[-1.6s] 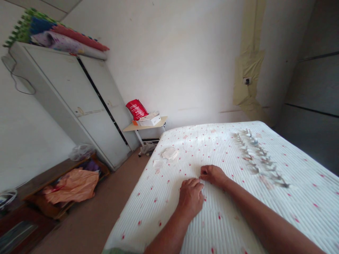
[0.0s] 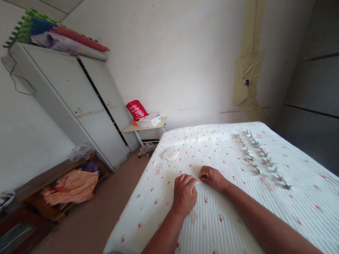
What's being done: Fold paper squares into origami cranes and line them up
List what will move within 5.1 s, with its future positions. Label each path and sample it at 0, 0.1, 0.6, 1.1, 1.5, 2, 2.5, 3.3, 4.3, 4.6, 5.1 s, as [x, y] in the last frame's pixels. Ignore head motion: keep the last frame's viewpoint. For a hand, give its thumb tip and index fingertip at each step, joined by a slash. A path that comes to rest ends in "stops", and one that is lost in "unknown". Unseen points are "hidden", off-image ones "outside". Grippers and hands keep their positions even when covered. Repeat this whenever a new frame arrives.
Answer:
left hand: [194, 188]/[199, 182] [199, 192]/[201, 183] [204, 196]/[201, 183] [205, 197]/[201, 182] [204, 197]/[201, 183] [203, 196]/[202, 181] [193, 192]/[193, 186] [194, 183]/[192, 180] [195, 180]/[191, 178] [192, 181]/[190, 179] [187, 184]/[189, 180]

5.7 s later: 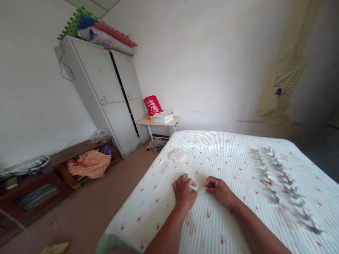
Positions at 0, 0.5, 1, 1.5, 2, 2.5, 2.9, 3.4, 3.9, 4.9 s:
left hand: [191, 192]/[194, 187] [200, 193]/[201, 189] [195, 192]/[200, 189] [195, 190]/[199, 188] [197, 186]/[197, 185] [197, 188]/[199, 186] [198, 190]/[200, 183] [200, 190]/[199, 181] [203, 192]/[199, 178] [203, 194]/[198, 173]
right hand: [211, 191]/[209, 189] [214, 192]/[208, 189] [209, 192]/[203, 188] [206, 187]/[204, 190] [207, 187]/[204, 184] [203, 187]/[206, 190] [204, 186]/[207, 190] [204, 187]/[207, 191] [201, 191]/[202, 189] [203, 186]/[204, 192]

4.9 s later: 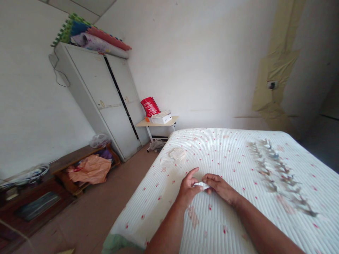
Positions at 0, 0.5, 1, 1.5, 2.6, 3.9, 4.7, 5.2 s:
small white folded origami paper: [202, 186] [202, 184] [202, 185] [201, 181] [200, 181] [201, 180] stops
left hand: [204, 188]/[198, 169] [201, 184]/[201, 185] [201, 183]/[202, 186] [198, 180]/[198, 183] [198, 180]/[198, 183] [200, 179]/[197, 183] [198, 177]/[198, 182] [200, 179]/[198, 185]
right hand: [203, 180]/[205, 186] [203, 184]/[204, 187] [204, 183]/[203, 185] [205, 182]/[208, 178] [203, 180]/[205, 184] [204, 175]/[206, 176] [201, 177]/[203, 172] [202, 177]/[203, 171]

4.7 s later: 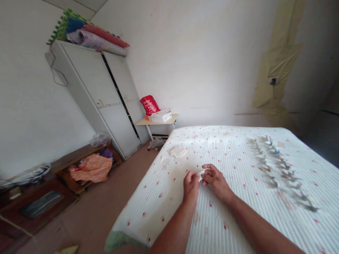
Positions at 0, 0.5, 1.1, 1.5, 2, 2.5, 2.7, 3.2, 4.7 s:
left hand: [198, 174]/[198, 179] [201, 176]/[198, 183] [201, 176]/[199, 183] [202, 176]/[199, 182] [203, 178]/[201, 183] [203, 179]/[201, 184] [203, 179]/[200, 184] [206, 180]/[203, 183] [198, 176]/[198, 179]
right hand: [201, 174]/[203, 169] [203, 175]/[203, 169] [203, 175]/[203, 168] [208, 168]/[204, 169] [202, 173]/[210, 181] [209, 167]/[210, 181] [204, 173]/[206, 178] [205, 170]/[211, 179] [205, 174]/[206, 180]

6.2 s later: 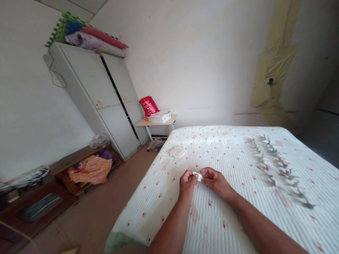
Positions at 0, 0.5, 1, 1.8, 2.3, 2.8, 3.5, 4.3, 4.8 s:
small white folded origami paper: [198, 176] [198, 175] [198, 178] [199, 178] [202, 182] [205, 187] stops
left hand: [198, 175]/[197, 177] [199, 179]/[198, 174] [196, 178]/[192, 168] [195, 181]/[194, 172] [198, 185]/[201, 187] [200, 189]/[204, 190] [202, 188]/[205, 190] [203, 188]/[204, 193] [203, 186]/[201, 190]
right hand: [202, 180]/[202, 175] [202, 178]/[202, 174] [208, 177]/[202, 173] [204, 177]/[205, 181] [209, 180]/[207, 185] [211, 187]/[208, 190] [207, 185]/[209, 191] [207, 184]/[210, 192] [209, 185]/[208, 190]

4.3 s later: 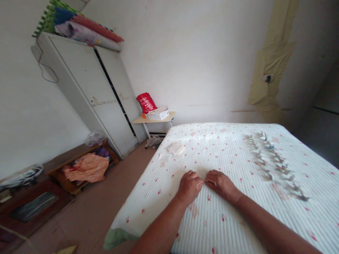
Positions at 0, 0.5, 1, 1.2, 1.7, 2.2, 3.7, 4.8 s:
left hand: [202, 184]/[203, 189] [201, 182]/[200, 186] [201, 182]/[200, 185] [201, 182]/[200, 185] [199, 182]/[201, 184] [198, 181]/[201, 182] [201, 182]/[203, 182] [200, 181]/[201, 179]
right hand: [206, 180]/[208, 187] [208, 180]/[207, 185] [208, 181]/[206, 186] [208, 181]/[207, 186] [209, 180]/[206, 183] [208, 180]/[206, 181] [210, 181]/[207, 185] [208, 182]/[208, 188]

